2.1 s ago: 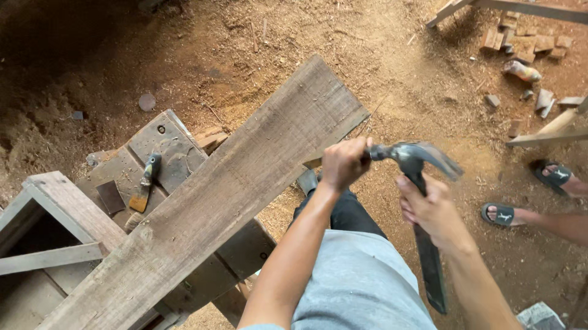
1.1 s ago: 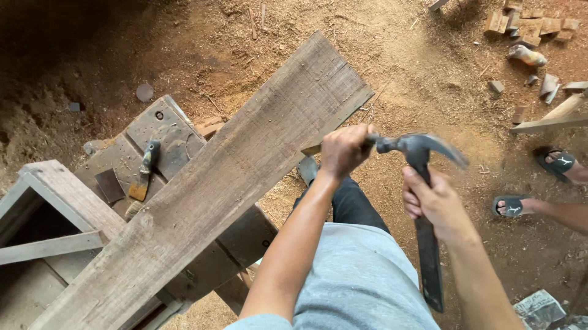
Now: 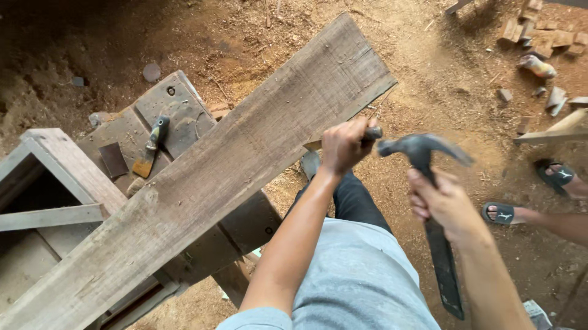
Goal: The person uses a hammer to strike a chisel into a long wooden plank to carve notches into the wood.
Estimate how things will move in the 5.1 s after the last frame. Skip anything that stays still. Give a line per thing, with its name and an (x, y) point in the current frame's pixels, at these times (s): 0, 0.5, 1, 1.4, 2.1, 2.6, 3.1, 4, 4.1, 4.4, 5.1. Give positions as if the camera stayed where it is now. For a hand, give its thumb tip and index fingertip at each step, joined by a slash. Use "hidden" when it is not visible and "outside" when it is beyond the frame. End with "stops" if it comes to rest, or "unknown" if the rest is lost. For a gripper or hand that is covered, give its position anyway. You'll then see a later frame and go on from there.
claw hammer with black handle: (430, 197) (433, 188) (437, 192) (436, 190) (432, 196) (416, 215) (389, 217) (415, 217) (397, 218) (425, 220) (442, 213)
chisel with dark handle: (344, 139) (343, 140) (338, 145) (337, 151) (330, 150) (325, 155) (326, 160) (329, 161) (328, 158) (327, 163) (329, 156)
left hand: (376, 125)/(366, 131) (374, 129)/(366, 129) (370, 134)/(361, 139) (367, 135)/(358, 143) (361, 139)/(353, 143) (356, 145)/(348, 148) (361, 153)/(351, 152) (360, 150)/(351, 155) (360, 148)/(350, 155) (358, 155)/(352, 155) (361, 149)/(353, 151)
right hand: (416, 181)/(420, 194) (417, 169)/(418, 187) (415, 175)/(417, 192) (418, 171)/(418, 189) (419, 180)/(417, 193) (405, 208)/(403, 224) (379, 206)/(379, 219) (405, 202)/(401, 220) (398, 203)/(397, 223) (412, 203)/(406, 217) (425, 190)/(421, 208)

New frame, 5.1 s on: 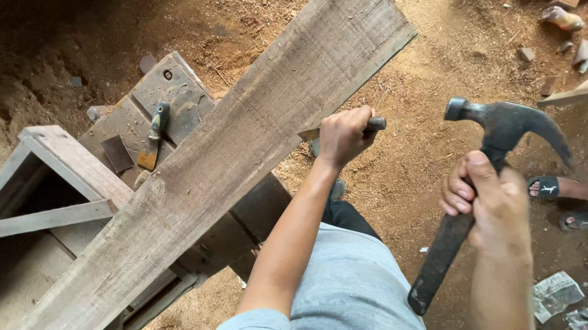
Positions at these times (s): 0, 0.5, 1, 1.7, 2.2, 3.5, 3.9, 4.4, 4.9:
claw hammer with black handle: (480, 179) (483, 194) (464, 177) (459, 175) (432, 179) (456, 159) (443, 161) (416, 176) (427, 169)
chisel with dark handle: (343, 129) (344, 128) (345, 132) (342, 132) (340, 130) (335, 135) (328, 135) stops
left hand: (378, 118)/(370, 122) (377, 119)/(367, 121) (374, 114)/(366, 121) (373, 124)/(368, 121) (373, 113)/(367, 116) (364, 121)/(359, 123) (359, 124)/(352, 126) (363, 118)/(353, 120) (356, 122)/(348, 120)
right hand: (457, 155)/(453, 176) (465, 186)/(459, 185) (449, 157)/(440, 173) (444, 161)/(436, 176) (431, 163)/(427, 178) (441, 143)/(436, 160) (434, 144)/(429, 161) (413, 155)/(410, 171) (414, 149)/(409, 165)

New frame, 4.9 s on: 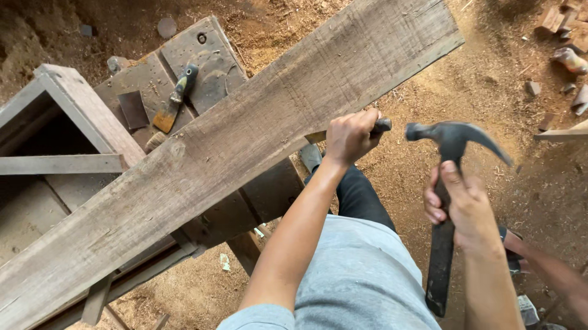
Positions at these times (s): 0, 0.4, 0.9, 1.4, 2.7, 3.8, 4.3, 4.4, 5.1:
claw hammer with black handle: (447, 188) (455, 189) (442, 198) (422, 185) (466, 183) (432, 202) (403, 193) (426, 201) (441, 195)
chisel with dark handle: (349, 131) (347, 129) (346, 131) (342, 132) (336, 133) (333, 140) (327, 138) stops
left hand: (381, 128)/(374, 123) (380, 122)/(375, 121) (378, 121)/(370, 125) (375, 120)/(369, 125) (369, 121)/(360, 128) (364, 128)/(359, 128) (364, 131)/(357, 131) (364, 129)/(356, 132) (361, 124)/(351, 131)
right hand: (438, 166)/(429, 181) (453, 175)/(441, 189) (433, 182)/(421, 196) (427, 166)/(417, 179) (458, 170)/(443, 185) (427, 177)/(416, 193) (398, 175)/(395, 193) (412, 176)/(402, 193) (420, 174)/(416, 190)

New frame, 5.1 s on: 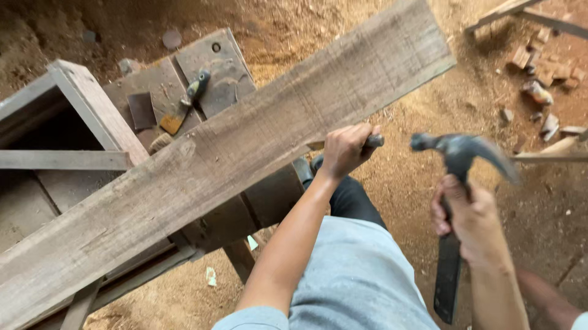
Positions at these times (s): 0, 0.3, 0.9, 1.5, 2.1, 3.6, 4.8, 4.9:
claw hammer with black handle: (454, 199) (427, 201) (450, 198) (448, 198) (419, 206) (394, 216) (379, 215) (382, 220)
chisel with dark handle: (346, 143) (341, 144) (347, 144) (347, 142) (342, 148) (324, 154) (311, 158) (310, 162)
left hand: (379, 133)/(369, 139) (377, 130)/(369, 134) (378, 136)/(369, 138) (378, 135)/(367, 138) (376, 139)/(367, 145) (355, 148)/(352, 147) (343, 152)/(338, 152) (343, 152)/(336, 152)
right hand: (436, 179)/(430, 194) (426, 178)/(423, 199) (433, 176)/(427, 194) (427, 176)/(423, 194) (417, 183)/(414, 201) (395, 184)/(391, 203) (381, 190)/(378, 209) (380, 189)/(376, 207)

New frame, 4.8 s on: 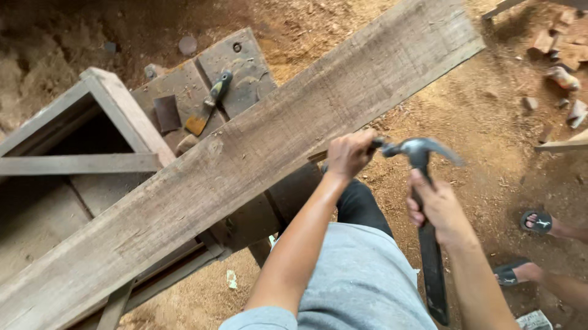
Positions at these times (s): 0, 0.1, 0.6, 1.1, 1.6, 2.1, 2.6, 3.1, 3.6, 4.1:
claw hammer with black handle: (424, 202) (428, 207) (457, 200) (458, 208) (472, 200) (432, 203) (444, 209) (455, 202) (422, 209) (447, 206)
right hand: (424, 177)/(422, 197) (424, 177)/(420, 194) (445, 181)/(437, 197) (452, 192)/(442, 205) (464, 177)/(452, 195) (439, 181)/(433, 201) (437, 184)/(430, 200) (441, 181)/(432, 197) (419, 188)/(416, 204) (429, 182)/(423, 199)

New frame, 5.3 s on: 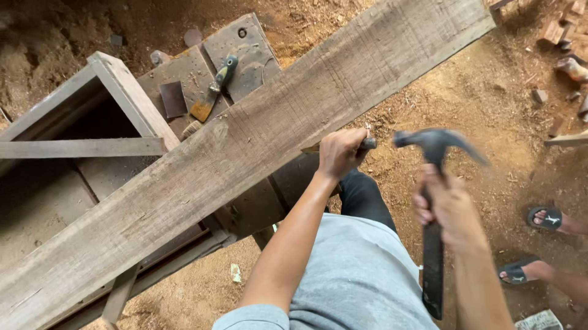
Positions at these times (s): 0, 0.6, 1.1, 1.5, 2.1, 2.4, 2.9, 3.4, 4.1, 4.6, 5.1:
claw hammer with black handle: (433, 192) (438, 195) (421, 188) (397, 194) (425, 181) (409, 192) (409, 175) (413, 164) (377, 194) (386, 204) (408, 192)
chisel with dark handle: (340, 147) (332, 143) (328, 148) (318, 151) (308, 150) (309, 157) (313, 150) (303, 148) (306, 157) stops
left hand: (368, 142)/(363, 141) (363, 141)/(357, 131) (360, 142)/(351, 138) (344, 138)/(341, 142) (333, 150)/(326, 149) (334, 148)/(330, 144) (338, 143)/(332, 139) (334, 141)/(323, 137) (326, 143)/(325, 144) (328, 150)/(324, 147) (328, 155)/(325, 152)
right hand: (421, 167)/(417, 187) (420, 169)/(416, 187) (411, 167)/(407, 185) (395, 173)/(395, 191) (404, 169)/(401, 185) (383, 172)/(381, 186) (393, 155)/(390, 173) (400, 146)/(397, 167) (365, 171)/(370, 192) (375, 176)/(372, 192) (397, 168)/(390, 191)

